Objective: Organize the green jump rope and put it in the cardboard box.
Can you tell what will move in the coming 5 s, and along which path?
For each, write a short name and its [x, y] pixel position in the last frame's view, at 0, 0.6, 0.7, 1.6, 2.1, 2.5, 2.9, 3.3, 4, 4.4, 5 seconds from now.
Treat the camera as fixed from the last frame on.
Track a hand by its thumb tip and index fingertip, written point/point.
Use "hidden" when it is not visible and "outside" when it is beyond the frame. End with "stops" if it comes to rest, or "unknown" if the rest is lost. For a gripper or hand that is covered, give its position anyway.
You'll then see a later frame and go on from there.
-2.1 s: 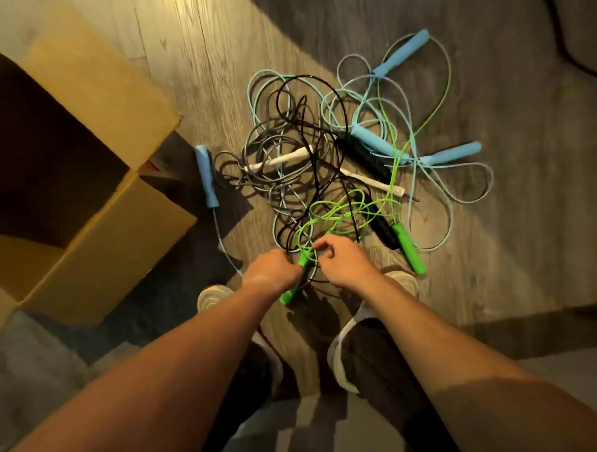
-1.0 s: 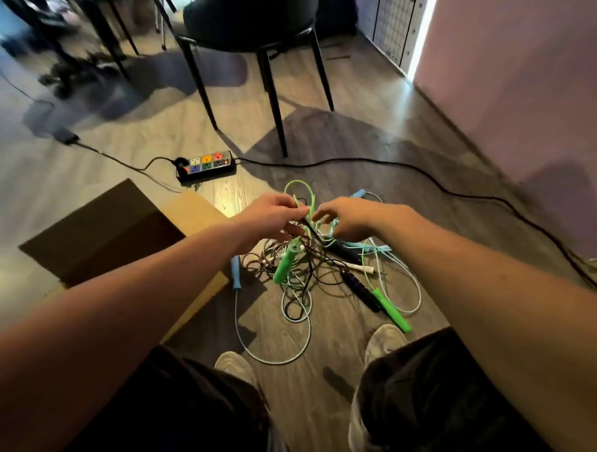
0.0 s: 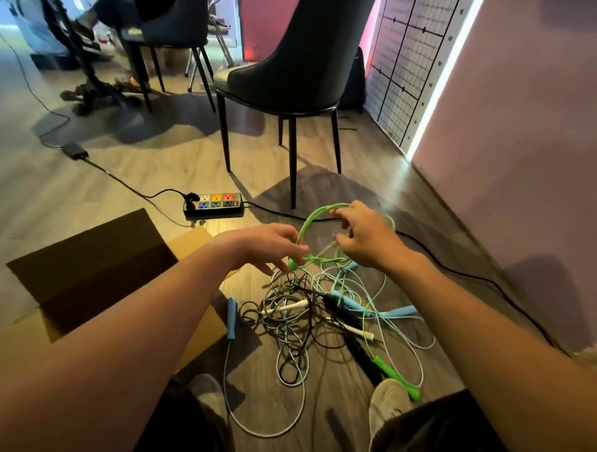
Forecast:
green jump rope: [322, 247] [348, 228] [355, 234] [317, 234] [333, 207] [321, 204] [320, 215] [341, 204] [297, 207] [284, 176] [311, 191]
left hand: [307, 248]/[303, 250] [328, 245]/[324, 217] [341, 241]/[348, 235] [296, 214]/[303, 244] [338, 198]/[330, 220] [309, 206]/[316, 208] [315, 218]/[313, 219] [278, 191]/[290, 201] [319, 195]/[312, 217] [278, 133]/[285, 141] [302, 174]/[295, 194]
right hand: [335, 233]/[329, 212] [374, 139]/[369, 124] [389, 133]/[390, 115] [338, 196]/[321, 221] [353, 176]/[341, 197] [329, 195]/[323, 199] [331, 213]/[330, 230] [417, 202]/[411, 211] [353, 175]/[340, 181] [319, 218]/[329, 242] [363, 159]/[355, 191]

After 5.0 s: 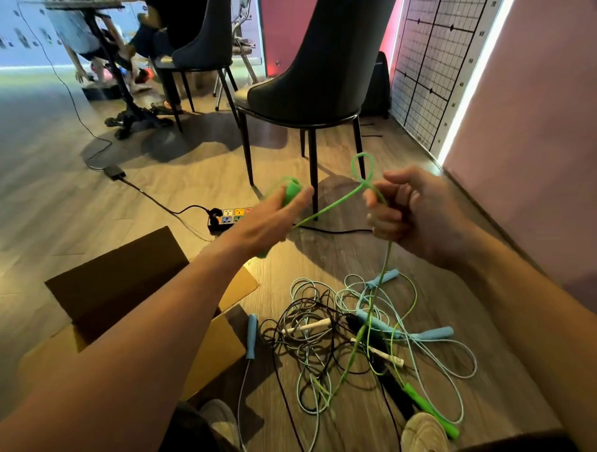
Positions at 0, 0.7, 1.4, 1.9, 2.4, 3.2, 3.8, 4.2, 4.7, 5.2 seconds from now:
green jump rope: [322, 211] [303, 202] [263, 214] [310, 222] [269, 191] [302, 211] [276, 199] [246, 190] [277, 230] [312, 223]
left hand: [312, 193]/[307, 214] [313, 161]/[305, 212] [260, 169]/[269, 170] [320, 198]/[330, 226] [246, 161]/[263, 167] [313, 172]/[309, 215] [235, 170]/[276, 158] [181, 168]/[218, 165] [277, 208]/[269, 227] [318, 194]/[310, 237]
right hand: [379, 175]/[369, 211] [409, 179]/[416, 217] [340, 234]/[361, 257] [351, 198]/[383, 235] [335, 245]/[343, 263] [385, 169]/[367, 216] [375, 186]/[363, 222] [376, 211]/[384, 236] [452, 148]/[447, 182] [441, 190]/[438, 226]

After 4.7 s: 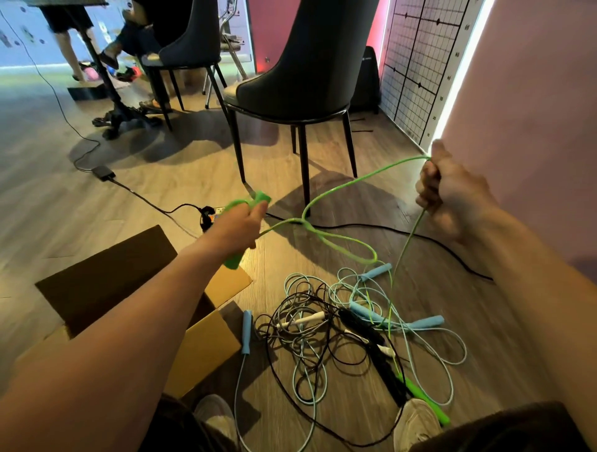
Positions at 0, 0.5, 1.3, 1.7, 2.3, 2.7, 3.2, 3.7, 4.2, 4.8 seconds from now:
green jump rope: [266, 224] [300, 216] [290, 221] [290, 222] [211, 183] [257, 186] [288, 194] [239, 192] [299, 213] [257, 188]
left hand: [266, 203]/[258, 222] [304, 186]/[297, 228] [303, 184]/[298, 230] [310, 180]/[298, 217] [176, 164]/[192, 164] [274, 187]/[282, 205] [269, 142]/[312, 173] [244, 173]/[254, 179] [305, 178]/[323, 205] [237, 157]/[260, 164]
right hand: [434, 139]/[429, 172] [426, 181]/[423, 216] [304, 219]/[307, 192] [368, 182]/[367, 202] [354, 208]/[360, 228] [335, 190]/[333, 203] [340, 204]/[350, 237] [315, 225]/[322, 246] [334, 183]/[360, 218] [311, 224]/[331, 243]

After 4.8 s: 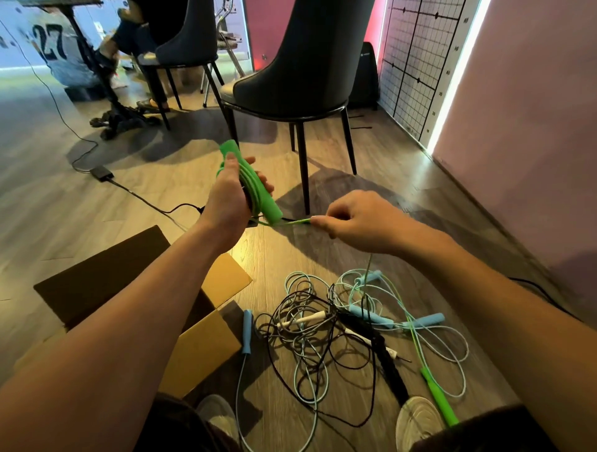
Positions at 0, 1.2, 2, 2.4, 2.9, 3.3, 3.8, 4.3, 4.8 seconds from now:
green jump rope: [254, 186] [258, 165] [295, 213] [239, 170] [286, 248] [289, 205] [225, 188] [284, 235] [277, 193]
left hand: [232, 155]/[257, 162] [223, 138]/[252, 140] [303, 168]/[315, 211] [205, 143]/[238, 142] [305, 206]/[308, 251] [288, 156]/[304, 189] [189, 143]/[221, 157] [306, 190]/[307, 241] [256, 147]/[284, 166]
right hand: [309, 223]/[330, 242] [314, 237]/[338, 275] [341, 177]/[373, 207] [303, 243]/[334, 272] [322, 212]/[358, 216] [321, 192]/[350, 222] [309, 239]/[338, 260] [327, 189]/[353, 207] [306, 219]/[314, 247]

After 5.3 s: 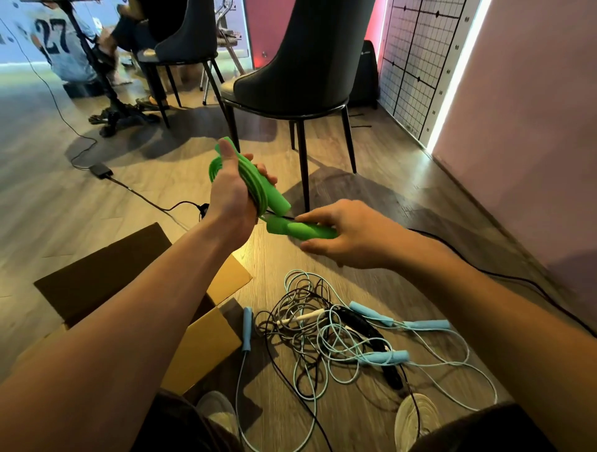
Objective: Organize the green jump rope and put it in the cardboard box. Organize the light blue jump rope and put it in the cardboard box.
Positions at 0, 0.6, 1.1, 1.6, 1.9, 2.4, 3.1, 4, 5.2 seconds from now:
green jump rope: [264, 196] [255, 189] [295, 189] [251, 196] [163, 241] [113, 292] [137, 338] [127, 343] [110, 347]
left hand: [227, 140]/[255, 160] [222, 137]/[245, 157] [295, 152]/[294, 174] [254, 161]/[262, 188] [170, 205]/[179, 227] [116, 275]/[110, 276] [129, 336]/[124, 332] [122, 349]/[119, 352] [240, 281]/[225, 281]
right hand: [299, 241]/[291, 221] [323, 180]/[319, 174] [317, 150]/[310, 167] [257, 149]/[267, 168] [169, 204]/[186, 207] [123, 279]/[136, 267] [131, 328]/[143, 317] [131, 346]/[149, 331] [272, 273]/[268, 271]

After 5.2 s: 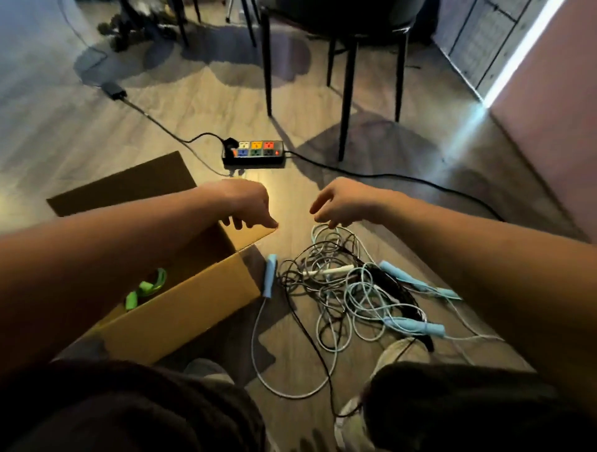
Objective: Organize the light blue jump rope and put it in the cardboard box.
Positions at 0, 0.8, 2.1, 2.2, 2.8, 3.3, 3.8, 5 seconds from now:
light blue jump rope: [270, 278] [290, 335] [355, 234] [335, 236] [291, 222] [307, 142] [199, 87] [247, 105]
left hand: [283, 224]/[266, 222] [315, 334]/[309, 330] [374, 153]/[362, 195] [372, 152]/[355, 193] [367, 127]/[346, 162] [365, 71]/[338, 110] [180, 41]/[187, 51] [254, 62]/[271, 68]
right hand: [322, 220]/[315, 217] [321, 357]/[315, 351] outside outside [372, 129]/[364, 142] [420, 72]/[403, 111] [382, 142]/[381, 171] [398, 107]/[387, 129]

